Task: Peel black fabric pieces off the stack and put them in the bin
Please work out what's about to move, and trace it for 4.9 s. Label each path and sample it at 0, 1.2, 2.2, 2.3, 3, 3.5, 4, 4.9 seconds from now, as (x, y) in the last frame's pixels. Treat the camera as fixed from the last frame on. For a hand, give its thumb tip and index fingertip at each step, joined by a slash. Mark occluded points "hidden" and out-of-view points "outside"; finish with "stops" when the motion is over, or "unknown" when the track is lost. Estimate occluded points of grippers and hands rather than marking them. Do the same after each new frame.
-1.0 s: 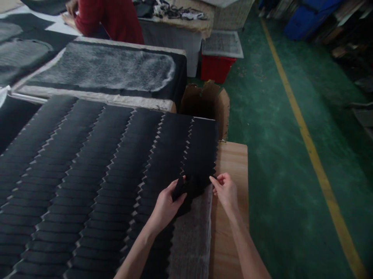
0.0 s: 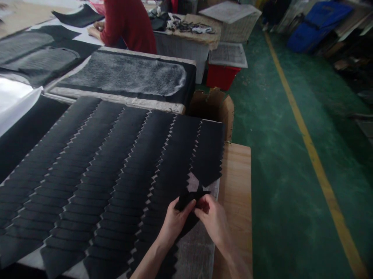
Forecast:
bunch of black fabric pieces: (189, 208) (184, 203) (198, 196) (197, 195) (196, 194) (189, 206) (190, 225) (195, 222)
left hand: (195, 200)/(195, 201) (185, 202)/(183, 206) (195, 194)/(199, 195) (195, 194)/(199, 192) (194, 191)/(197, 184) (193, 202)/(189, 208) (188, 207)/(190, 219) (191, 214)/(194, 213)
right hand: (197, 209)/(198, 206) (212, 180)/(213, 182) (212, 179)/(213, 186) (215, 179)/(217, 189) (216, 180)/(223, 187) (213, 212)/(207, 205) (212, 228)/(202, 224) (214, 221)/(213, 223)

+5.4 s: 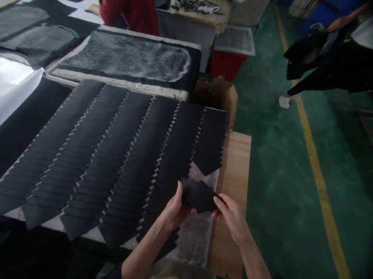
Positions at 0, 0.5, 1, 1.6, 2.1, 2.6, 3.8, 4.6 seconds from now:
bunch of black fabric pieces: (198, 196) (198, 196) (195, 197) (195, 203) (199, 192) (200, 188) (197, 193) (193, 203)
left hand: (183, 182)/(196, 189) (199, 195)/(199, 194) (198, 199)/(195, 195) (197, 203)/(195, 194) (200, 192)/(194, 171) (202, 187)/(191, 168) (202, 196)/(199, 190) (198, 202)/(197, 195)
right hand: (213, 197)/(212, 203) (208, 197)/(214, 197) (217, 192)/(214, 196) (210, 168)/(210, 172) (211, 167)/(211, 170) (212, 167)/(216, 170) (210, 188)/(212, 193) (214, 185)/(218, 188)

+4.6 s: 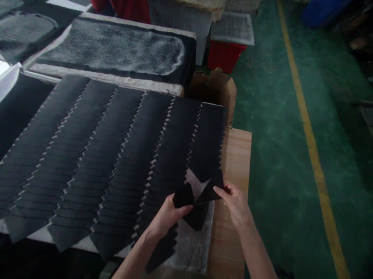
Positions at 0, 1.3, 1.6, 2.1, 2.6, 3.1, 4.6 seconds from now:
bunch of black fabric pieces: (189, 208) (191, 203) (192, 202) (193, 201) (194, 202) (192, 200) (178, 199)
black triangular fabric piece: (210, 191) (205, 180) (205, 179) (204, 181) (203, 180) (204, 181) hidden
left hand: (195, 207)/(194, 198) (194, 201)/(188, 177) (195, 200)/(187, 175) (197, 198)/(187, 175) (197, 197)/(187, 175) (196, 196)/(188, 177) (187, 198)/(185, 189)
right hand: (212, 187)/(216, 190) (204, 181)/(207, 184) (204, 181)/(206, 183) (217, 178)/(218, 188) (215, 176)/(218, 186) (218, 178)/(222, 182) (208, 180)/(208, 182)

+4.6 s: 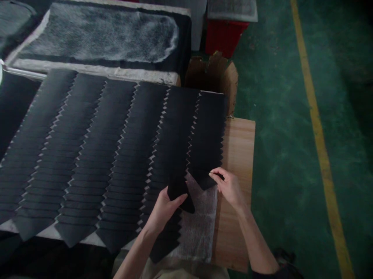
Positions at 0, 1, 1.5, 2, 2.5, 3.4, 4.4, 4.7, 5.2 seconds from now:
bunch of black fabric pieces: (180, 194) (189, 194) (190, 193) (190, 192) (187, 191) (183, 204) (182, 200) (180, 196) (183, 194)
left hand: (188, 193)/(187, 183) (195, 199)/(191, 176) (196, 196)/(189, 173) (196, 194)/(189, 174) (194, 192)/(189, 184) (194, 204)/(192, 199) (193, 199)/(190, 192) (191, 196)/(189, 190) (194, 194)/(185, 179)
right hand: (210, 174)/(210, 176) (209, 173)/(208, 175) (212, 173)/(216, 176) (214, 173)/(219, 178) (218, 177)/(221, 178) (212, 186)/(211, 188) (210, 183)/(210, 186) stops

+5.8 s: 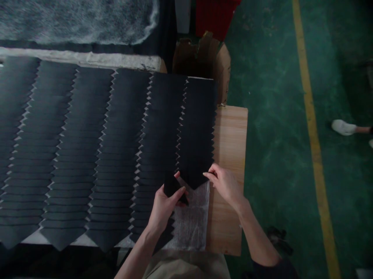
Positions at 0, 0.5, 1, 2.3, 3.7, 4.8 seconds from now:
bunch of black fabric pieces: (174, 188) (175, 187) (181, 201) (191, 188) (193, 185) hidden
left hand: (186, 186)/(176, 173) (186, 185)/(176, 172) (189, 202)/(190, 198) (176, 189)/(174, 184) (175, 202)/(191, 186) unknown
right hand: (204, 173)/(209, 176) (204, 171)/(213, 174) (200, 190)/(195, 183) (192, 180)/(195, 184) (198, 177)/(203, 180) unknown

